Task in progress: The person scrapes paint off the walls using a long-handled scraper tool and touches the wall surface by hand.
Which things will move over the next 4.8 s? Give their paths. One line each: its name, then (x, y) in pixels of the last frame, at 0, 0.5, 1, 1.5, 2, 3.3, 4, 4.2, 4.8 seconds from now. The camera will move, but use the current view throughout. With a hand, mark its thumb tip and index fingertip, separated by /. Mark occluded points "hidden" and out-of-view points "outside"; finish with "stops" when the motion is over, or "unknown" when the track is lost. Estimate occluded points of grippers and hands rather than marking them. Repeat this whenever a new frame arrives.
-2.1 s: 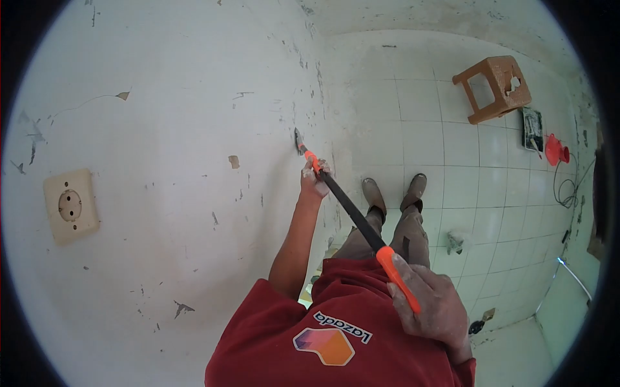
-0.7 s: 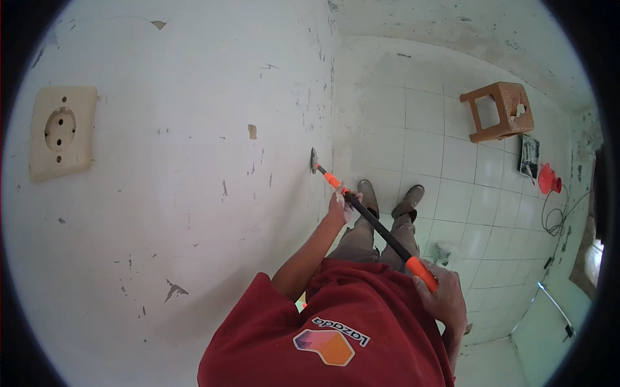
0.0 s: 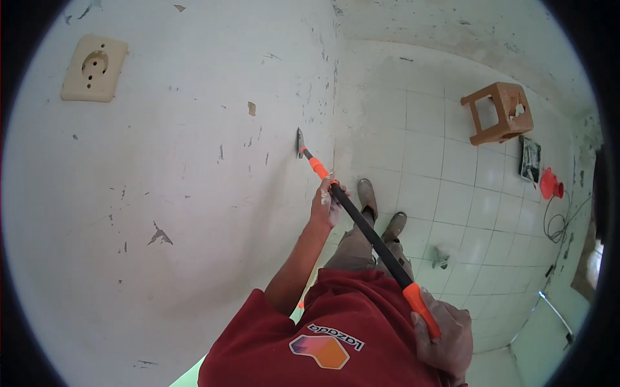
long-handled orange and black scraper: (342, 197) (350, 221) (342, 213) (349, 212) (351, 222) (420, 203) (399, 187) (379, 160) (411, 196)
left hand: (332, 172)/(334, 180) (330, 183)/(333, 188) (329, 167)/(329, 174) (331, 167)/(332, 175) (332, 167)/(332, 177) (292, 137)/(285, 111) (340, 185)/(334, 172) (363, 188)/(362, 173) (397, 217)/(398, 191)
right hand: (415, 315)/(424, 291) (411, 334)/(421, 311) (375, 311)/(385, 290) (395, 313)/(404, 294) (408, 341)/(420, 327) (439, 269)/(443, 270) (425, 252)/(427, 253) (417, 243)/(420, 234) (417, 234)/(420, 234)

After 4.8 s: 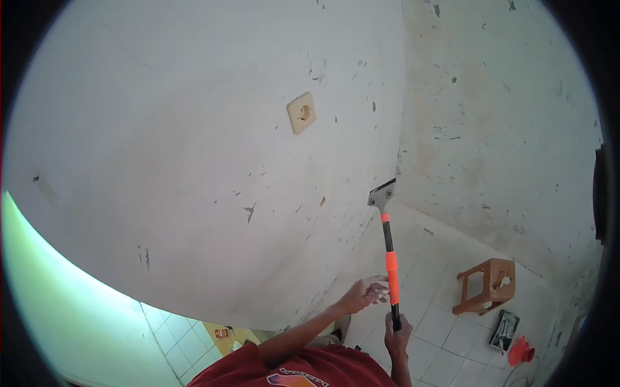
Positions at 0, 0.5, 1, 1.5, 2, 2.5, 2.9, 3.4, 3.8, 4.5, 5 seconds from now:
long-handled orange and black scraper: (393, 290) (404, 303) (404, 298) (396, 306) (400, 323) (407, 327) (357, 334) (298, 340) (277, 341) (275, 332) (271, 336)
left hand: (382, 291)/(388, 279) (367, 287)/(370, 280) (356, 293)/(358, 283) (277, 235)/(256, 203) (283, 232)/(271, 199) (333, 331)/(328, 310) (328, 322)/(335, 305) (281, 291)/(292, 302) (267, 291)/(274, 303) (266, 284)/(273, 296) (265, 284)/(271, 297)
right hand: (389, 316)/(390, 320) (399, 330)/(399, 336) (401, 324)/(401, 329) (396, 331)/(398, 335) (397, 349)/(399, 352) (405, 353)/(405, 351) (363, 363)/(368, 352) (305, 368)/(313, 357) (280, 368)/(292, 353) (275, 363)/(285, 348) (273, 363)/(283, 349)

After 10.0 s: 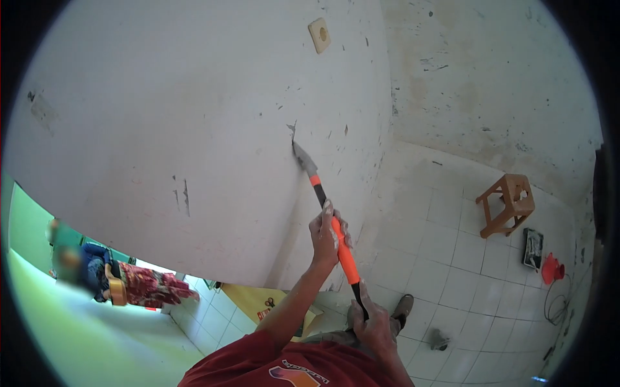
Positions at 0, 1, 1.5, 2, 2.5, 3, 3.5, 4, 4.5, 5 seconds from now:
long-handled orange and black scraper: (350, 268) (350, 274) (352, 271) (343, 265) (349, 265) (349, 265) (343, 269) (346, 264) (348, 260) (351, 253)
left hand: (328, 205)/(339, 222) (328, 205)/(338, 223) (327, 204)/(337, 224) (324, 201)/(334, 221) (327, 200)/(337, 220) (326, 200)/(336, 220) (325, 202)/(333, 221) (328, 198)/(336, 217) (327, 195)/(336, 214) (330, 188)/(339, 208)
right hand: (356, 307)/(365, 284) (359, 310)/(367, 285) (359, 306)/(369, 280) (351, 290)/(354, 270) (357, 293)/(360, 272) (355, 291)/(358, 269) (348, 293)/(352, 269) (355, 289)/(359, 267) (356, 284)/(360, 262) (359, 279)/(363, 257)

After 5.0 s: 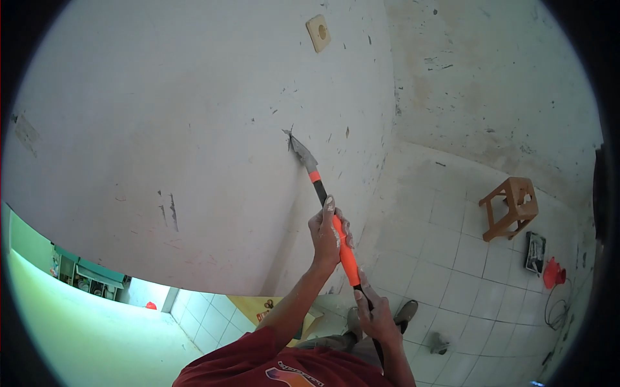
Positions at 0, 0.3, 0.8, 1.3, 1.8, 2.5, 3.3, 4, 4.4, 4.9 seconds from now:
long-handled orange and black scraper: (351, 269) (351, 269) (353, 264) (435, 279) (434, 281) (430, 277) (410, 276) (407, 279) (405, 277) (419, 259)
left hand: (329, 200)/(339, 221) (328, 200)/(339, 221) (329, 190)/(342, 213) (312, 177)/(296, 134) (315, 183)/(303, 139) (318, 191)/(305, 147) (360, 285)/(356, 274) (365, 283)/(364, 272) (370, 286)/(369, 276) (379, 292)/(380, 282)
right hand: (359, 295)/(363, 272) (358, 298)/(363, 274) (361, 291)/(366, 264) (441, 302)/(444, 282) (440, 303)/(443, 284) (439, 303)/(440, 281) (419, 299)/(422, 275) (417, 302)/(417, 278) (414, 302)/(416, 276) (425, 288)/(431, 260)

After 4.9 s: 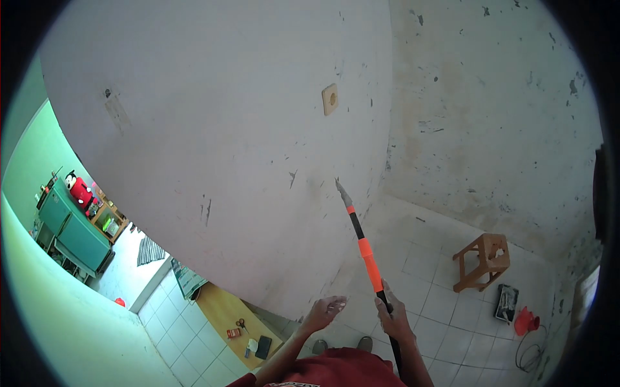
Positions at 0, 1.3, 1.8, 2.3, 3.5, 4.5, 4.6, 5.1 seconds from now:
long-handled orange and black scraper: (375, 279) (337, 190) (316, 190) (314, 207) (334, 188) (325, 219) (308, 235) (318, 240)
left hand: (342, 305)/(344, 299) (350, 285)/(362, 290) (317, 299)/(330, 291) (306, 338)/(312, 303) (330, 322)/(332, 291) (337, 357)/(332, 323) (301, 369)/(311, 346) (328, 375)/(326, 340)
right hand: (378, 301)/(386, 282) (340, 194)/(346, 173) (314, 144)/(325, 131) (310, 120)/(316, 108) (323, 102)/(323, 96) (309, 125)/(311, 116) (299, 144)/(309, 125) (300, 143)/(308, 124)

